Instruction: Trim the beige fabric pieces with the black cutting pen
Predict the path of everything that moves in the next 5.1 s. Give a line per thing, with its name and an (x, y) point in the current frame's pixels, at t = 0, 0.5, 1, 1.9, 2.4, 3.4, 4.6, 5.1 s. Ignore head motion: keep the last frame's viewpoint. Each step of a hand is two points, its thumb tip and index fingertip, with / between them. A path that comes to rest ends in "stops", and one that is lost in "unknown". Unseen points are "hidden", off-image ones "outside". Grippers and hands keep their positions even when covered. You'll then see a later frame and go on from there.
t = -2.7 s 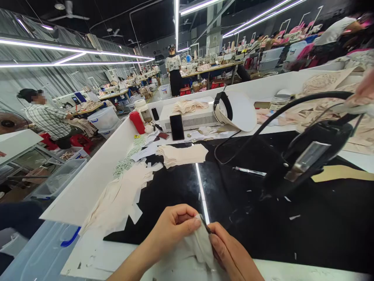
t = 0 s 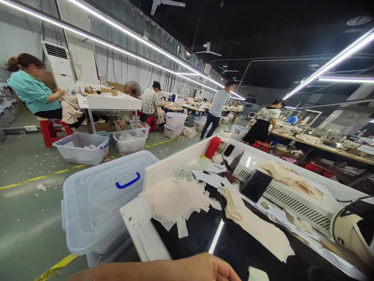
beige fabric piece: hidden (252, 258) (256, 219) (259, 223) stops
beige fabric piece: hidden hidden hidden hidden (179, 202) (219, 268) (228, 267) (230, 274)
left hand: outside (255, 232)/(243, 238) (241, 197)/(236, 195) (194, 185)/(192, 180) (199, 188)/(198, 189) (240, 251)/(223, 250) outside outside

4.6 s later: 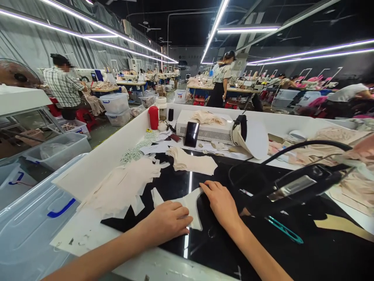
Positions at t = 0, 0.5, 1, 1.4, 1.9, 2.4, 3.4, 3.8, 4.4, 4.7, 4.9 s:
beige fabric piece: (185, 206) (184, 210) (189, 214) stops
black corded cutting pen: (294, 190) (294, 190) (316, 221) (278, 227) (244, 220) (242, 222) (235, 221) stops
left hand: (189, 232)/(191, 221) (185, 238)/(192, 228) (199, 245)/(199, 241) (207, 245)/(198, 249) (208, 246)/(202, 249) (205, 239)/(203, 241) (202, 249)/(205, 244) stops
right hand: (211, 192)/(198, 186) (222, 223)/(202, 211) (287, 208)/(314, 184) (263, 238)/(276, 201) (245, 237)/(258, 204) (241, 236)/(256, 205) (239, 236)/(254, 207) (238, 232)/(253, 206) stops

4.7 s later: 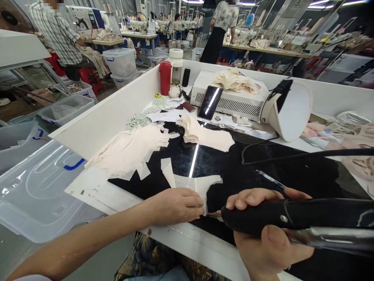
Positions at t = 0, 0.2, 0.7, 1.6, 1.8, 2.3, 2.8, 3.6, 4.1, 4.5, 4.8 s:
beige fabric piece: (193, 185) (193, 185) (193, 185) (178, 189) (173, 188) (171, 187) (171, 186) (173, 185) stops
black corded cutting pen: (300, 222) (300, 221) (296, 220) (351, 201) (350, 201) (342, 198) (339, 197) (343, 206) (349, 207) (319, 192) (330, 195)
left hand: (203, 216)/(204, 212) (203, 216)/(204, 213) (203, 216)/(204, 213) (209, 224)/(212, 219) (216, 219)/(219, 211) (210, 213)/(216, 203) (209, 213)/(217, 203) (207, 213)/(214, 207) (204, 212)/(208, 207) stops
right hand: (265, 218)/(291, 191) (266, 219)/(290, 192) (261, 215)/(285, 190) (288, 191)/(316, 177) (278, 190)/(307, 178) (270, 189)/(302, 176) (272, 188)/(299, 175) (276, 196)/(303, 183) (285, 196)/(310, 181) (266, 188)/(287, 172) (272, 187)/(295, 173)

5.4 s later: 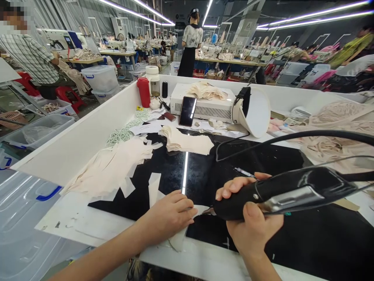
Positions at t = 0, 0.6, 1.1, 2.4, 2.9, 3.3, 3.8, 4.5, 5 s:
beige fabric piece: (162, 196) (162, 196) (170, 202) (172, 202) (173, 201) (172, 201) (173, 202) (182, 214) (184, 203)
black corded cutting pen: (285, 194) (287, 196) (296, 207) (288, 227) (272, 198) (261, 190) (254, 182) (269, 191) (278, 216)
left hand: (193, 220)/(198, 214) (194, 219)/(198, 213) (178, 220)/(193, 212) (198, 257)/(199, 219) (198, 258)/(199, 219) (198, 258)/(198, 220) (198, 256)/(200, 219) (176, 214)/(185, 206) (177, 214)/(177, 200)
right hand: (244, 196)/(257, 176) (246, 195)/(261, 177) (245, 203)/(265, 186) (250, 217)/(271, 197) (230, 196)/(248, 180) (223, 188)/(240, 173) (219, 185)/(235, 169) (237, 192)/(252, 172) (249, 217)/(259, 191)

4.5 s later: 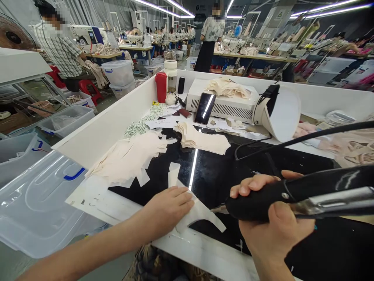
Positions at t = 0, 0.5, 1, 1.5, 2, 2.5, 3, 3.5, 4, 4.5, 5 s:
beige fabric piece: (193, 209) (195, 198) (189, 197) (187, 196) (187, 195) (188, 195) (187, 195) (187, 194) (187, 194) (201, 217) (200, 221)
black corded cutting pen: (304, 197) (314, 224) (306, 223) (308, 223) (304, 224) (297, 209) (286, 204) (279, 196) (275, 188) (284, 207) (285, 209)
left hand: (188, 208)/(197, 202) (188, 208)/(189, 195) (194, 215)/(194, 219) (202, 224)/(210, 222) (202, 223)/(209, 220) (197, 219)/(208, 218) (198, 221)/(207, 217) (198, 221)/(206, 218) (198, 221)/(207, 218) (204, 231)/(203, 225) (195, 221)/(200, 214)
right hand: (265, 193)/(282, 174) (277, 220)/(289, 196) (268, 220)/(283, 196) (271, 222)/(283, 196) (268, 222)/(284, 196) (267, 205)/(282, 185) (252, 198)/(269, 181) (248, 192)/(264, 176) (241, 185)/(258, 170) (254, 203)/(271, 183) (257, 207)/(274, 186)

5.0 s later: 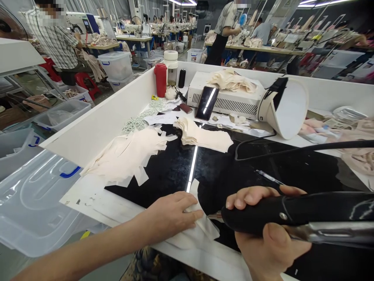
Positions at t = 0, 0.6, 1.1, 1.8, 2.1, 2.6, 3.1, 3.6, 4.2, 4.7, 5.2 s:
beige fabric piece: (200, 221) (201, 220) (201, 219) (195, 219) (195, 218) (194, 220) (193, 220) (189, 229) (195, 220) (185, 226) (192, 233)
black corded cutting pen: (301, 219) (289, 206) (280, 197) (282, 203) (277, 203) (268, 191) (281, 179) (358, 178) (356, 194) stops
left hand: (195, 221)/(200, 214) (197, 226)/(201, 215) (199, 228)/(201, 215) (190, 203)/(193, 203) (190, 204)/(193, 204) (190, 204)/(194, 205) (189, 203)/(194, 203) (201, 210)/(199, 211) (201, 204)/(199, 207) (193, 213)/(193, 213) (208, 225)/(208, 226)
right hand: (268, 216)/(286, 190) (254, 197)/(277, 181) (242, 191)/(266, 175) (246, 199)/(270, 178) (251, 197)/(272, 178) (239, 181)/(262, 168) (241, 178)/(263, 163) (264, 190)/(286, 173) (297, 198)/(288, 197) unknown

